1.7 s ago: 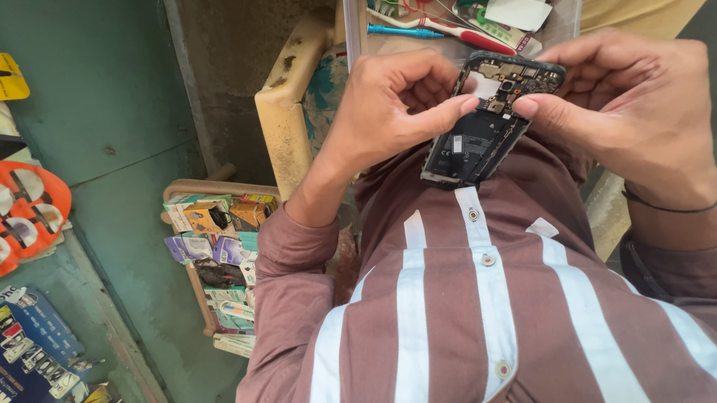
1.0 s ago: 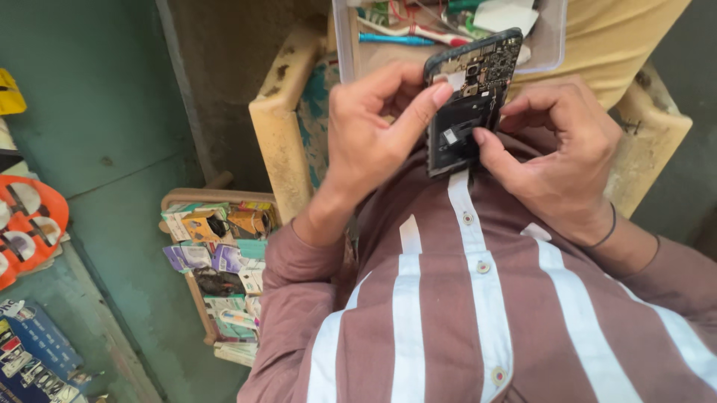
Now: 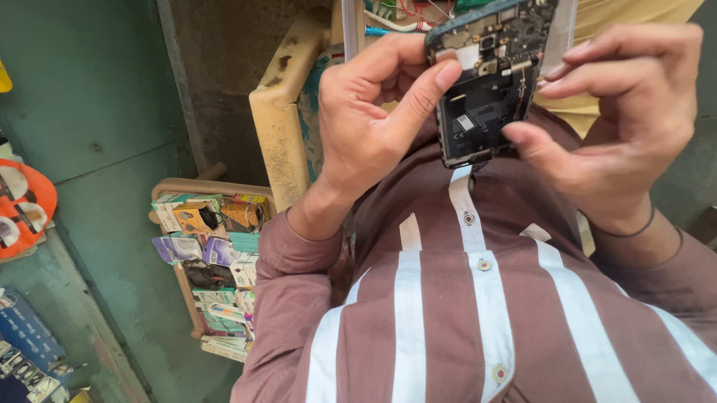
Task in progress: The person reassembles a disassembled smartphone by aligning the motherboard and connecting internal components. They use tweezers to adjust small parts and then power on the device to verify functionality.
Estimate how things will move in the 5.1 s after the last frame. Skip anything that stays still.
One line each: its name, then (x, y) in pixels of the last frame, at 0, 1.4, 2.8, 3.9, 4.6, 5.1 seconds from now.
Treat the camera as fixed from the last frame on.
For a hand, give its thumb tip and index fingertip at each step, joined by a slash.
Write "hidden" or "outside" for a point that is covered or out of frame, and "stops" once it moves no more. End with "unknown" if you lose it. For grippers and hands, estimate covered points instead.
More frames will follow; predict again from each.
opened black smartphone: (488, 83) (496, 113) (478, 123) (480, 122) (489, 119) (491, 118)
left hand: (451, 72)/(446, 67) (463, 86)/(460, 78) (459, 85)/(457, 74) (439, 89)/(454, 77) (444, 119)/(450, 76) (449, 115)/(450, 85)
right hand: (511, 124)/(557, 92) (536, 80)/(552, 56) (501, 87)/(507, 64) (497, 84)/(511, 69) (517, 87)/(528, 68) (518, 89)/(529, 68)

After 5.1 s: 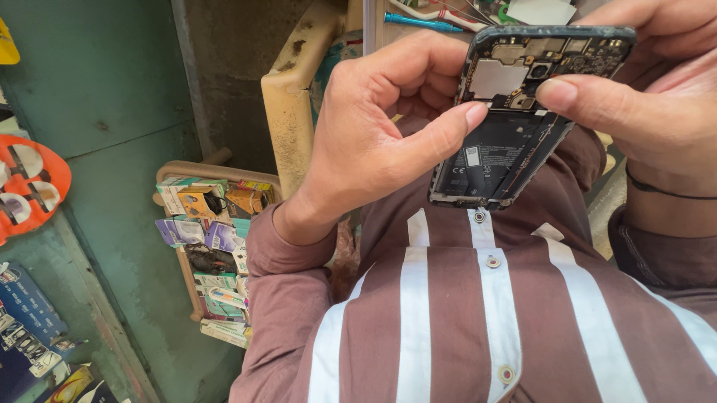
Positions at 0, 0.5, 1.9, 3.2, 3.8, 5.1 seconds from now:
opened black smartphone: (520, 118) (520, 108) (536, 105) (531, 115) (525, 115) (529, 103)
left hand: (476, 112)/(480, 80) (519, 130)/(495, 53) (494, 104)/(466, 41) (483, 103)/(429, 90) (497, 100)/(470, 38) (499, 107)/(470, 61)
right hand: (550, 88)/(564, 66) (546, 81)/(559, 64) (576, 82)/(607, 61) (561, 96)/(589, 66) (555, 80)/(567, 66) (566, 106)/(585, 47)

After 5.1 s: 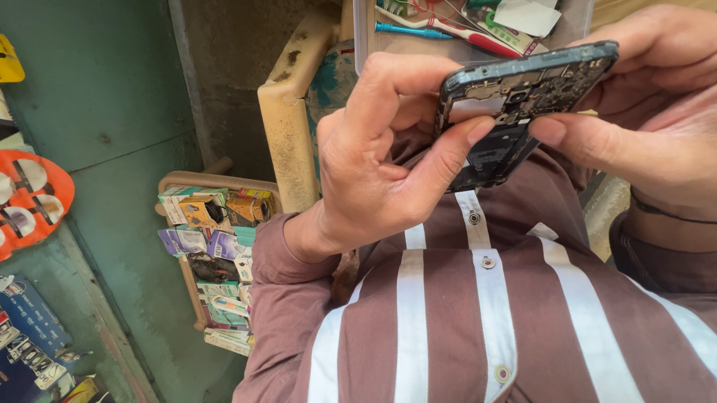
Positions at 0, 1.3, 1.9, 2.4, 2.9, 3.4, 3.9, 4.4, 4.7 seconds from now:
opened black smartphone: (510, 115) (506, 138) (480, 187) (465, 188) (464, 199) (469, 207) stops
left hand: (481, 120)/(449, 79) (464, 125)/(481, 11) (426, 190)/(469, 136) (436, 195)/(454, 147) (442, 211)/(462, 161) (442, 220)/(455, 173) (443, 222)/(457, 175) stops
right hand: (547, 115)/(562, 60) (550, 108)/(530, 82) (526, 137)/(501, 106) (486, 136)/(477, 122) (488, 129)/(475, 124) (483, 176)/(489, 159) (482, 178)/(484, 163) (485, 178)/(484, 167) (490, 175)/(498, 158)

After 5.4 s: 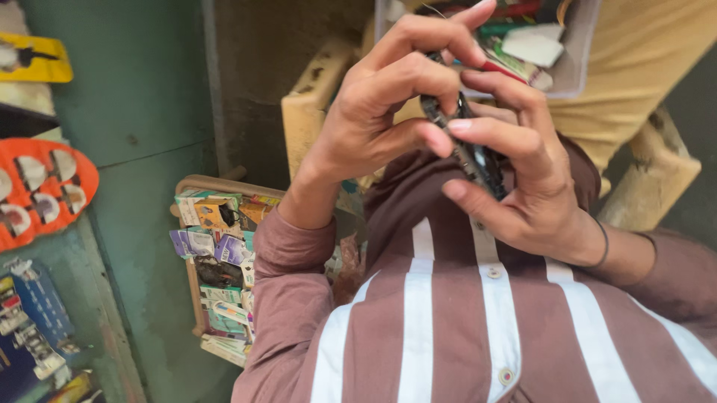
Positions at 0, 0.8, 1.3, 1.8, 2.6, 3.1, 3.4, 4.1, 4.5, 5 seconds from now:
opened black smartphone: (468, 134) (654, 149) (684, 153) (705, 134) (571, 19) (528, 29) (526, 35) (515, 44) (511, 45) (512, 39)
left hand: (445, 157)/(453, 107) (645, 147)/(677, 18) outside outside (510, 62)/outside (529, 35)/outside (519, 31)/outside (515, 43)/outside (505, 43)/outside (510, 34)/outside
right hand: (447, 186)/(465, 124) (674, 206)/(679, 114) outside/(686, 90) outside/(710, 71) (494, 106)/(509, 63) (483, 83)/(471, 86) (487, 79)/(468, 85) (478, 81)/(458, 83) (477, 75)/(449, 82) (479, 74)/(443, 78)

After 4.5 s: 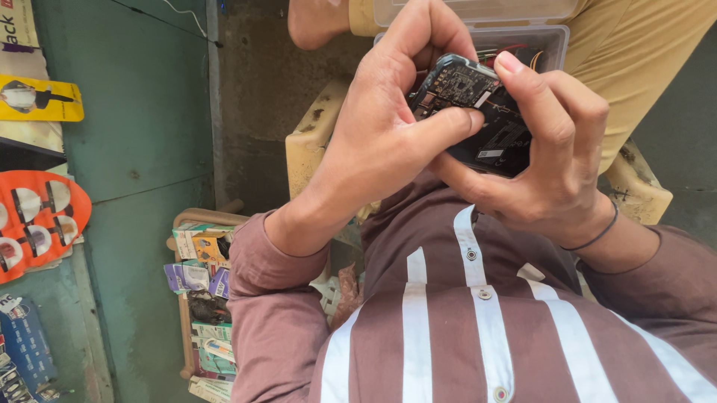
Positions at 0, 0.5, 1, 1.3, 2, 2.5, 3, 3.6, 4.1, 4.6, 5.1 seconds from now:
opened black smartphone: (479, 119) (480, 115) (484, 116) (482, 117) (484, 117) (494, 108) (488, 110) (491, 114) (493, 146) (493, 163) (494, 166)
left hand: (474, 119)/(456, 74) (478, 112)/(456, 74) (476, 113)/(465, 71) (465, 113)/(459, 62) (469, 113)/(457, 71) (460, 92)/(461, 60) (443, 121)/(438, 45) (459, 110)/(441, 29) (454, 208)/(461, 129) (461, 211)/(461, 153) (458, 228)/(469, 157)
right hand: (455, 136)/(432, 143) (456, 137)/(427, 141) (469, 145)/(445, 141) (456, 141)/(431, 139) (460, 142)/(439, 136) (460, 149)/(441, 142) (454, 166)/(452, 139) (450, 166)/(470, 119) (460, 191)/(481, 138) (466, 216)/(505, 150) (466, 219)/(492, 169)

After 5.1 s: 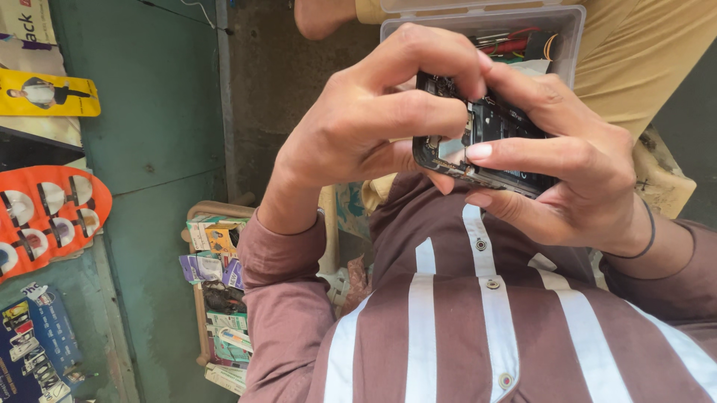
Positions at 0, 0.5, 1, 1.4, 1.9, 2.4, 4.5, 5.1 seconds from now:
opened black smartphone: (488, 139) (494, 160) (482, 131) (467, 146) (464, 190) (464, 193) (464, 191) (463, 184)
metal tweezers: hidden hidden hidden hidden (457, 87) hidden hidden (567, 232)
left hand: (453, 202)/(462, 129) (452, 206)/(469, 136) (478, 158)/(469, 96) (470, 162)/(450, 114) (464, 188)/(452, 152) (464, 190)/(451, 154) (473, 188)/(456, 152) (470, 168)/(451, 141)
right hand: (464, 196)/(486, 141) (476, 212)/(493, 152) (487, 176)/(505, 116) (499, 196)/(492, 128) (492, 195)/(485, 184) (485, 199)/(483, 189) unknown

